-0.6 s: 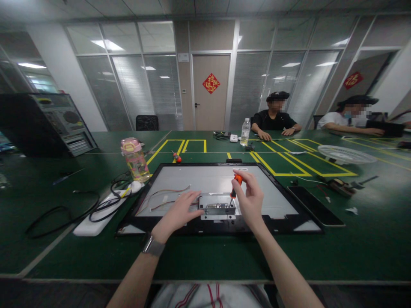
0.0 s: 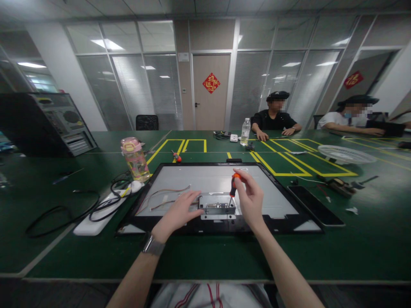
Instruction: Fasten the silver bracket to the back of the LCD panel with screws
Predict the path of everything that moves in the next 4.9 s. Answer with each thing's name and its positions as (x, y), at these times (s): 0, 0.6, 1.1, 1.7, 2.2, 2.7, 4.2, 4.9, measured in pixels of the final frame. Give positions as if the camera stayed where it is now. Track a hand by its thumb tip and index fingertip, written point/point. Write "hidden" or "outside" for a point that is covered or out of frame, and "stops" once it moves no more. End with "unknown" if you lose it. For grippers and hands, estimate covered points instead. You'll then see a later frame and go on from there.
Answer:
right hand: (238, 179)/(234, 171) (238, 179)/(235, 176) (246, 177)/(238, 172) (238, 179)/(235, 176) (239, 178)/(238, 168) (236, 180)/(234, 172) (235, 176)/(242, 171) (226, 180)/(233, 175)

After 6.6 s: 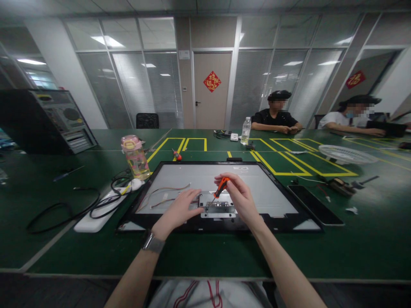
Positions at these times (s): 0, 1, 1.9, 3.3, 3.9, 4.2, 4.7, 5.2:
right hand: (228, 182)/(222, 177) (227, 182)/(223, 176) (231, 179)/(224, 176) (222, 187)/(221, 174) (219, 189)/(221, 171) (217, 191)/(219, 174) (217, 190)/(220, 170) (219, 190)/(221, 168)

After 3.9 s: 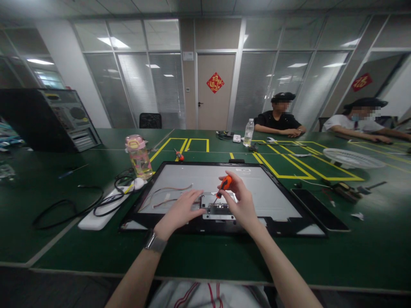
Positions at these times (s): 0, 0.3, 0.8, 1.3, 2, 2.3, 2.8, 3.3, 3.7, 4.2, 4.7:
orange and black screwdriver: (223, 188) (222, 189) (220, 188) (221, 188) (222, 188) (223, 187) (242, 176) (249, 195) (243, 195) stops
silver metal bracket: (219, 206) (219, 206) (219, 206) (219, 206) (219, 206) (219, 206) (219, 206) (219, 205) (219, 205) (218, 198) (217, 198)
left hand: (204, 211)/(204, 192) (204, 211)/(204, 192) (204, 211)/(204, 192) (204, 211)/(204, 192) (204, 211)/(204, 192) (205, 211)/(204, 192) (205, 210)/(204, 192) (204, 211)/(204, 193) (203, 212)/(206, 195) (203, 203)/(206, 187) (203, 201)/(207, 187)
right hand: (222, 190)/(225, 173) (220, 192)/(223, 175) (220, 192)/(224, 171) (222, 192)/(224, 169) (220, 192)/(224, 169) (222, 192)/(226, 169) (243, 179)/(259, 161) (255, 198)/(248, 196) (240, 215)/(227, 191) (238, 201)/(233, 187) (235, 201)/(230, 190)

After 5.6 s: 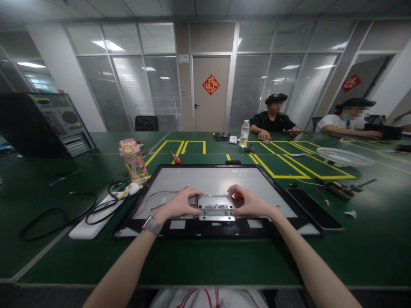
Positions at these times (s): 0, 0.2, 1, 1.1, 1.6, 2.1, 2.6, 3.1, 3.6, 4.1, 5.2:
orange and black screwdriver: (238, 197) (238, 197) (242, 197) (243, 198) (255, 199) stops
left hand: (200, 213)/(204, 195) (199, 215)/(204, 196) (206, 214)/(209, 196) (207, 214)/(211, 197) (208, 215)/(213, 201) (208, 215)/(212, 210) (206, 215)/(212, 208) (206, 214)/(208, 218) (205, 214)/(205, 219) (204, 215)/(205, 218) (220, 214)/(222, 216)
right hand: (235, 213)/(229, 195) (235, 214)/(229, 195) (233, 197)/(228, 197) (232, 198)/(230, 200) (227, 213)/(229, 209) (228, 212)/(228, 212) (230, 208)/(227, 211) (232, 203)/(226, 204) (230, 203)/(225, 204) (229, 202)/(225, 204) (230, 201)/(225, 200)

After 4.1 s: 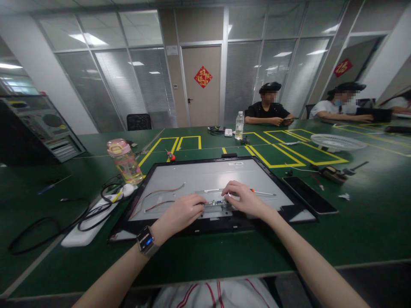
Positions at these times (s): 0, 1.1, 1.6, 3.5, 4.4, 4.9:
orange and black screwdriver: (252, 190) (252, 190) (252, 190) (191, 181) stops
smartphone: (308, 194) (308, 194) (308, 194) (300, 187) (308, 195) (311, 196)
left hand: (202, 211)/(202, 214) (217, 209)/(219, 211) (223, 208)/(221, 211) (194, 173)/(189, 167) (191, 171)/(186, 165) (190, 171)/(185, 165)
right hand: (226, 196)/(222, 198) (227, 195)/(222, 194) (229, 193)/(222, 194) (291, 187)/(305, 185) (323, 192)/(317, 187) unknown

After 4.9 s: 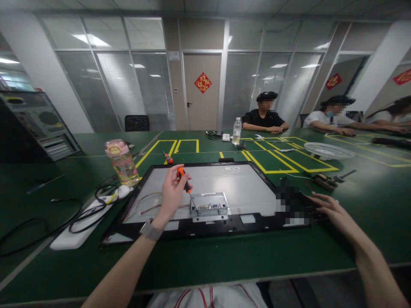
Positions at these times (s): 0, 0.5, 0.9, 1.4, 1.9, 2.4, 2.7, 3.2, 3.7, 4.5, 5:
orange and black screwdriver: (186, 183) (185, 182) (186, 183) (186, 183) (189, 183) (194, 186) (194, 188) (194, 189) (193, 188) (190, 189) (193, 191)
smartphone: (304, 202) (307, 204) (306, 204) (306, 204) (292, 195) (300, 202) stops
left hand: (189, 173)/(183, 167) (189, 173)/(183, 167) (189, 173)/(183, 167) (189, 174)/(184, 168) (193, 177)/(188, 170) (198, 184)/(196, 174) (194, 187)/(198, 180) (195, 181)/(200, 176) (192, 178)/(199, 175) (186, 175)/(194, 175) (193, 178)/(197, 179)

